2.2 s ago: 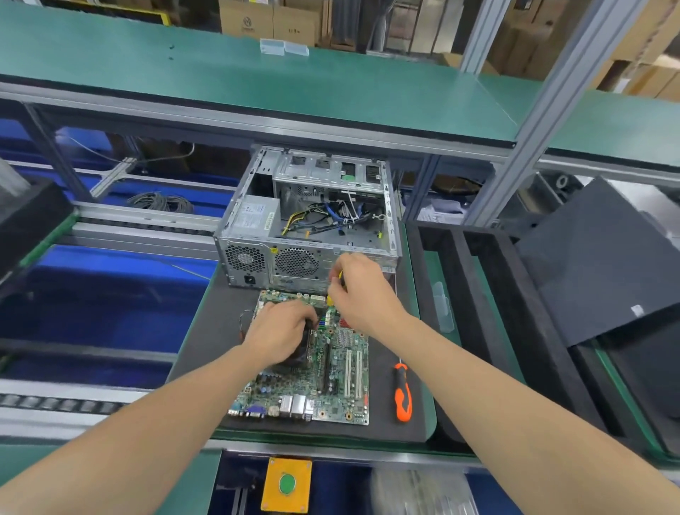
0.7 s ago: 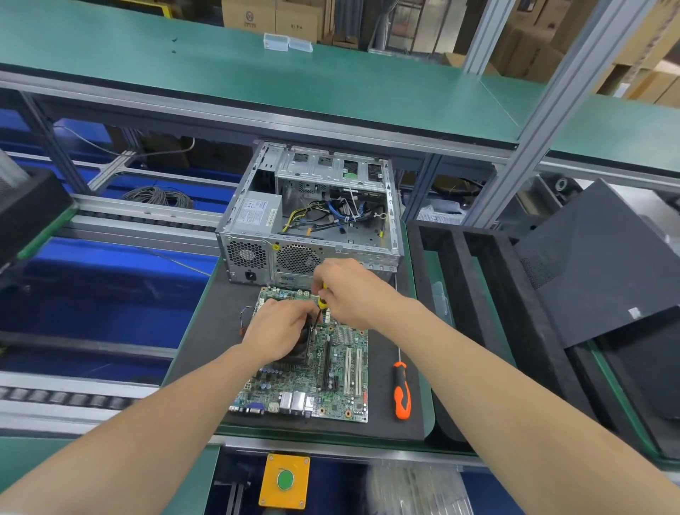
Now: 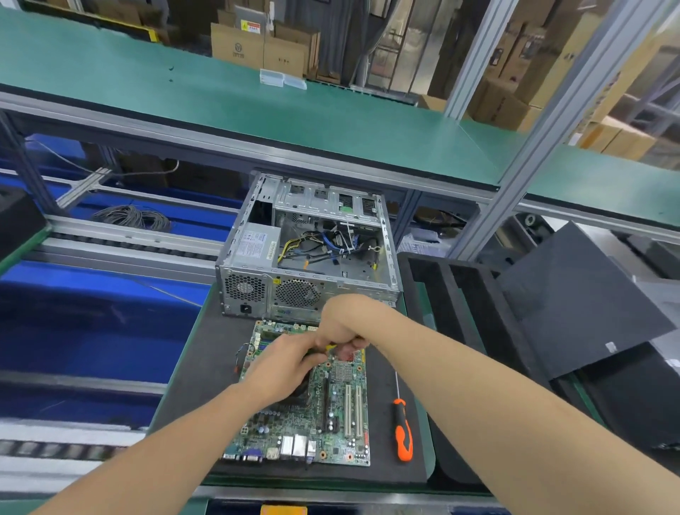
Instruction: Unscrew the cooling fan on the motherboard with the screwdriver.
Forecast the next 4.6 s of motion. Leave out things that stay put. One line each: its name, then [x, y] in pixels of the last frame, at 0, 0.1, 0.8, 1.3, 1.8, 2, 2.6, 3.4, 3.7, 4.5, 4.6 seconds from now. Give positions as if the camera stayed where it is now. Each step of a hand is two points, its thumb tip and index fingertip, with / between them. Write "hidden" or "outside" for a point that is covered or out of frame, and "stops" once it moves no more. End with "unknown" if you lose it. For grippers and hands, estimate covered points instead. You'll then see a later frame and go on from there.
left hand: [323, 354]/[325, 360] [321, 355]/[321, 360] [309, 352]/[320, 361] [319, 351]/[324, 359] [314, 351]/[321, 360] [312, 351]/[318, 360] [320, 352]/[323, 355] [321, 354]/[309, 367] [324, 353]/[325, 355] [322, 356]/[311, 370] [323, 356]/[303, 367]
right hand: [325, 341]/[346, 348] [327, 344]/[351, 348] [300, 341]/[329, 330] [322, 339]/[346, 340] [321, 338]/[325, 337] [307, 339]/[330, 325] [322, 339]/[342, 331] [319, 333]/[334, 345] [323, 337]/[348, 333] [317, 336]/[337, 348] [321, 335]/[333, 351]

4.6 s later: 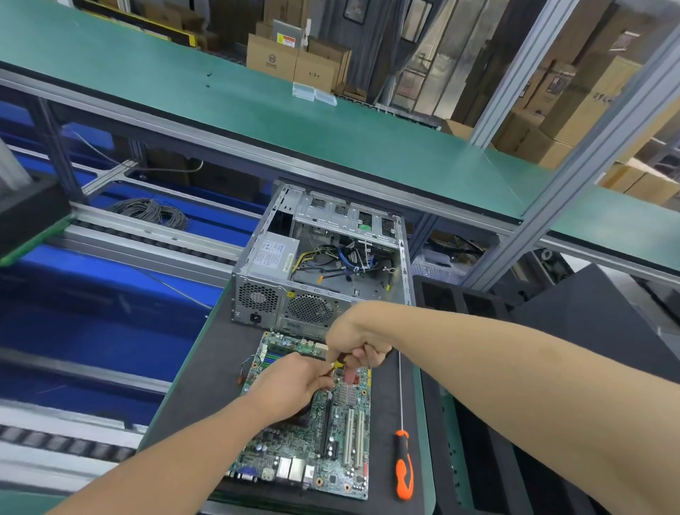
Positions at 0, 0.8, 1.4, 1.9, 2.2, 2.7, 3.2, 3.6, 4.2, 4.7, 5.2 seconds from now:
yellow and black screwdriver: [339, 362] hidden hidden hidden [337, 359] [337, 359] [336, 360] hidden hidden hidden [259, 370]
left hand: [330, 377]/[309, 386] [319, 373]/[320, 381] [333, 375]/[324, 381] [330, 375]/[316, 386] [333, 377]/[310, 388] [331, 375]/[332, 369] [332, 379]/[315, 387] [318, 375]/[327, 382] [252, 364]/[281, 357] [255, 412]/[256, 406] [257, 414]/[256, 402]

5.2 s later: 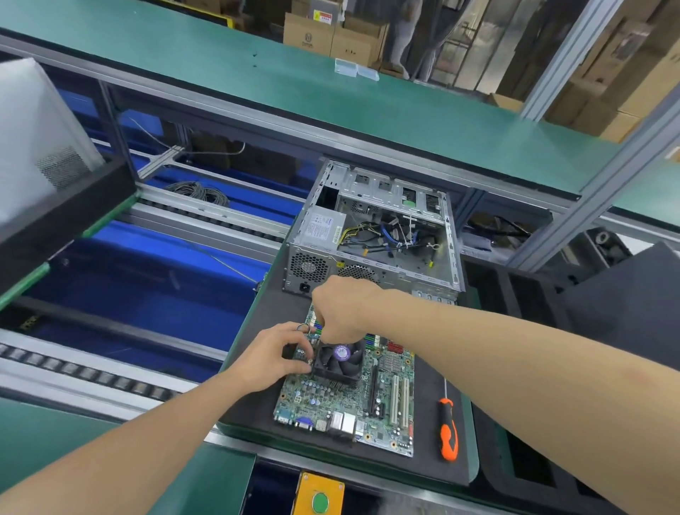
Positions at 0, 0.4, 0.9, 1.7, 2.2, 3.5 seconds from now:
yellow and black screwdriver: [318, 328] [318, 343] [321, 334] [325, 334] [328, 334] hidden
left hand: [310, 372]/[310, 361] [307, 372]/[309, 362] [311, 367]/[310, 360] [309, 362]/[311, 362] [311, 360]/[312, 359] [326, 354]/[344, 346]
right hand: [328, 323]/[340, 322] [322, 338]/[331, 340] [329, 329]/[339, 331] [314, 335]/[327, 323] [316, 329]/[340, 342] [313, 341]/[317, 335]

